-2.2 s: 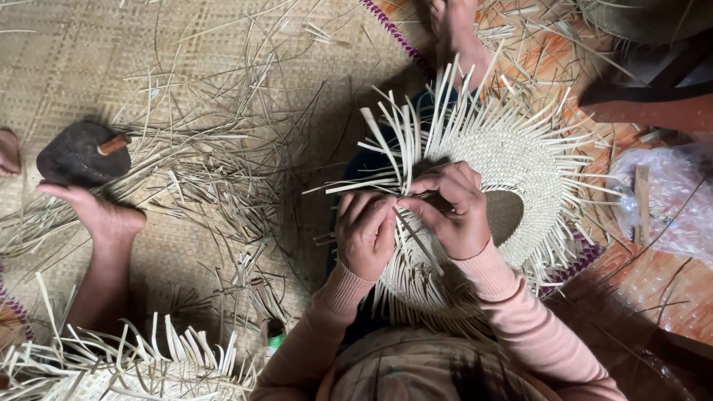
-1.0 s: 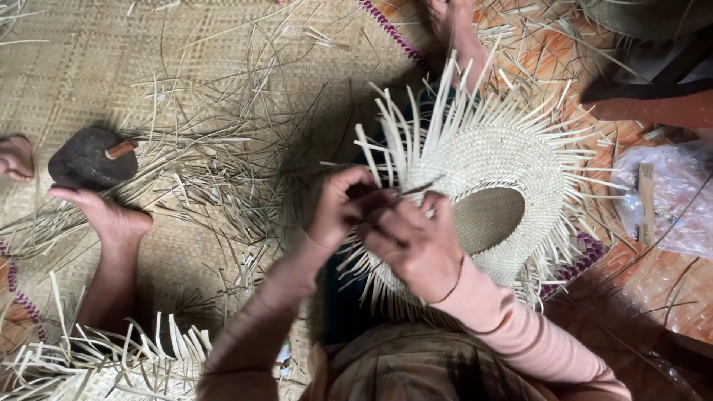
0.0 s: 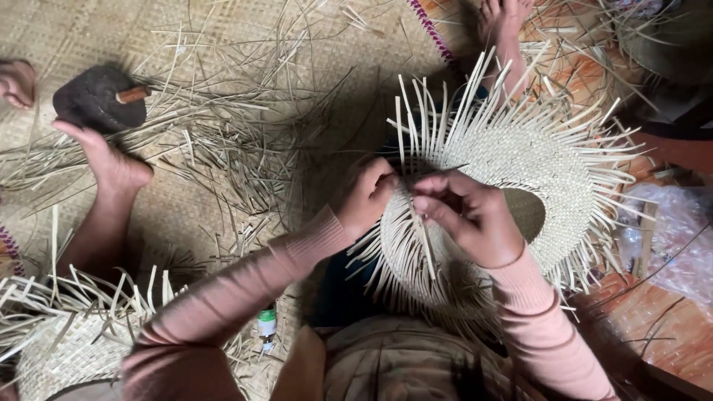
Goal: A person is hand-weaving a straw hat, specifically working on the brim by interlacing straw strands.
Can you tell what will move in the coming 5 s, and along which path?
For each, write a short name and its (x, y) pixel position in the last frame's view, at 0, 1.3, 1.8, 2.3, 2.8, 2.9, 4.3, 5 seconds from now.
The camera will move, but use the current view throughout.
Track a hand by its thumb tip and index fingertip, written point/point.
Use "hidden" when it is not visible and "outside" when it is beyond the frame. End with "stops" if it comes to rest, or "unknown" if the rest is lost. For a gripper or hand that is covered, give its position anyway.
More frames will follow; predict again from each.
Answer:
partly woven straw hat with fringed brim: (488, 212) (505, 218) (505, 219) (509, 218) (509, 220) stops
left hand: (393, 180)/(393, 184) (420, 195)/(419, 202) (412, 189)/(413, 197) (415, 189)/(418, 199) (423, 187)/(423, 193) (429, 191)/(429, 195) (429, 182)/(421, 191) (430, 191)/(427, 202)
right hand: (418, 207)/(417, 192) (434, 190)/(439, 187) (438, 191)/(438, 187) (426, 196)/(423, 196) (440, 188)/(433, 189) (443, 178)/(436, 176) (437, 206)/(438, 210) (437, 186)/(446, 179)

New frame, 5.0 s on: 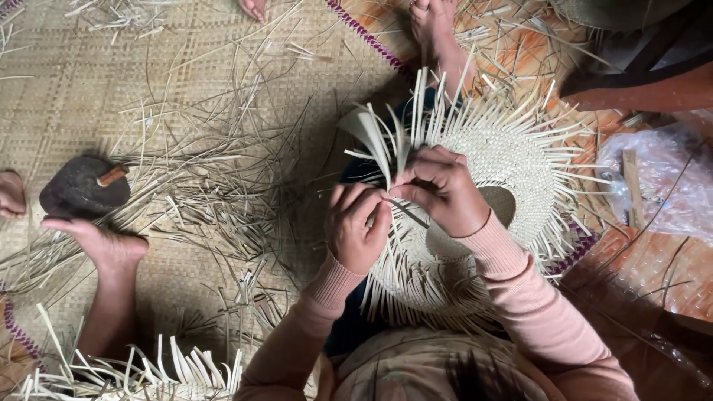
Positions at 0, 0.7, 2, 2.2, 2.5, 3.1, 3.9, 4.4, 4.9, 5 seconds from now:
partly woven straw hat with fringed brim: (466, 214) (465, 213) (452, 211) (450, 211) (451, 212) (456, 212) (459, 211) (460, 211) (470, 206) (476, 208)
left hand: (385, 198)/(385, 208) (385, 198)/(386, 198) (362, 187)/(363, 187) (366, 195)/(366, 195) (368, 201)/(373, 204) (377, 205)/(376, 206) (373, 196)/(372, 201) (376, 195)/(380, 198) (386, 198)/(386, 196) (388, 196)/(390, 193)
right hand: (388, 192)/(394, 184) (394, 197)/(391, 194) (421, 181)/(407, 181) (387, 198)/(377, 207) (380, 221)/(378, 212) (392, 197)/(390, 194) (383, 204)/(386, 191) (389, 203)/(382, 203) (397, 183)/(395, 180) (396, 186)/(398, 178)

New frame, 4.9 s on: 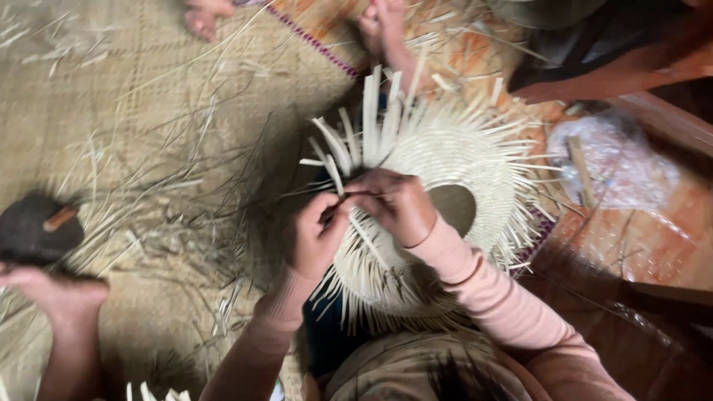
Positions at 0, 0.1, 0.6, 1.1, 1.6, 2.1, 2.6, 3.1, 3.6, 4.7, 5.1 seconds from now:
partly woven straw hat with fringed brim: (426, 212) (432, 213) (445, 208) (446, 207) (421, 220) (412, 218) stops
left hand: (346, 214)/(346, 212) (348, 212)/(349, 209) (351, 205)/(356, 207) (356, 209)/(355, 206) (353, 207)/(348, 209) (340, 209)/(345, 208) (337, 192)/(329, 186) (317, 203)/(319, 208) (325, 213)/(320, 201) (333, 221)/(335, 224) (334, 212)/(335, 221)
right hand: (352, 199)/(350, 196) (352, 202)/(353, 194) (370, 209)/(366, 207) (365, 200)/(367, 188) (354, 222)/(359, 223) (344, 204)/(335, 197) (329, 233)/(334, 236) (311, 247)/(312, 238) (330, 236)/(336, 216) (346, 216)/(342, 214) (360, 196)/(358, 194)

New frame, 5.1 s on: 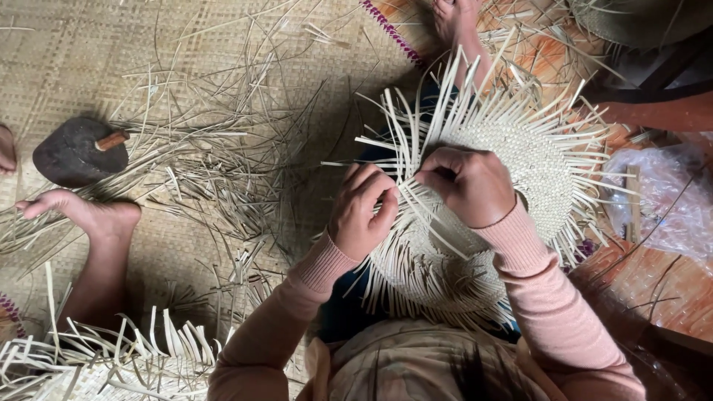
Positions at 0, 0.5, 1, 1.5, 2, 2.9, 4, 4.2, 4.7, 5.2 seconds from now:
left hand: (393, 188)/(393, 197) (391, 181)/(392, 190) (398, 180)/(398, 186) (399, 183)/(400, 190) (403, 178)/(397, 188) (407, 185)/(405, 191) (398, 175)/(389, 184) (385, 182)/(369, 186) (361, 176)/(359, 180) (371, 187)/(373, 190)
right hand: (422, 178)/(422, 175) (400, 187)/(406, 183) (411, 189)/(403, 186) (411, 175)/(416, 167) (408, 171)/(411, 173) (407, 178)/(424, 171) (385, 206)/(383, 213) (363, 215)/(361, 218) (342, 235)/(336, 232) (382, 200)/(378, 202)

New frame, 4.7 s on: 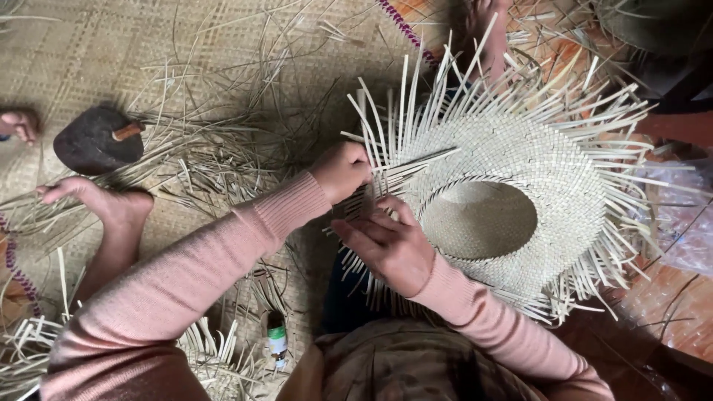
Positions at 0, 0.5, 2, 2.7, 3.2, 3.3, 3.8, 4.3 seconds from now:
partly woven straw hat with fringed brim: (488, 212) (471, 216) (484, 214) (484, 213) stops
left hand: (371, 173)/(368, 178) (379, 184)/(381, 188) (391, 182)/(390, 189) (397, 177)/(399, 189) (407, 182)/(404, 188) (406, 180)/(402, 184) (406, 165)/(405, 173) (395, 175)/(393, 189)
right hand: (345, 230)/(339, 226) (388, 197)/(384, 199) (416, 180)/(415, 179) (403, 191)/(402, 188) (419, 169)/(418, 170) (413, 164)/(422, 168) (415, 160)/(418, 161) (408, 174)/(405, 178)

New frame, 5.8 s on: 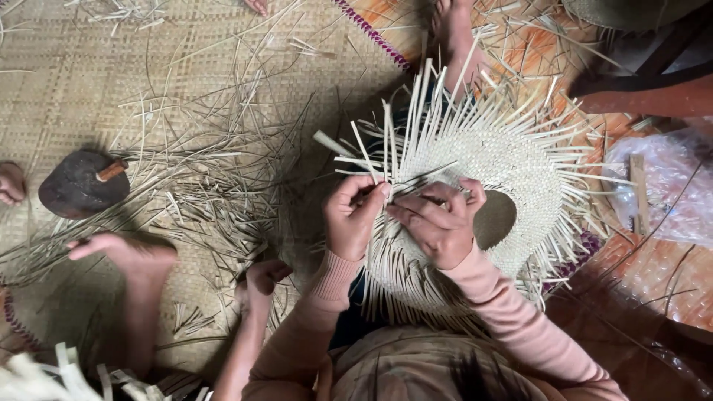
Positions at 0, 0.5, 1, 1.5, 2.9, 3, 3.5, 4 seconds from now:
partly woven straw hat with fringed brim: (466, 217) (462, 216) (462, 213) (457, 211) (454, 229) (449, 230) (458, 221) (460, 220)
left hand: (392, 189)/(387, 183) (392, 189)/(394, 184) (373, 178)/(368, 177) (354, 170)/(354, 159) (380, 219)/(383, 224) (379, 219)/(382, 227) (387, 223)/(391, 230) (396, 227)/(396, 224)
right hand: (395, 217)/(391, 213) (399, 187)/(400, 185) (344, 212)/(339, 208) (495, 226)/(561, 195) (405, 180)/(401, 209) (402, 197)/(403, 222) (408, 235)/(403, 231) (409, 225)/(412, 233)

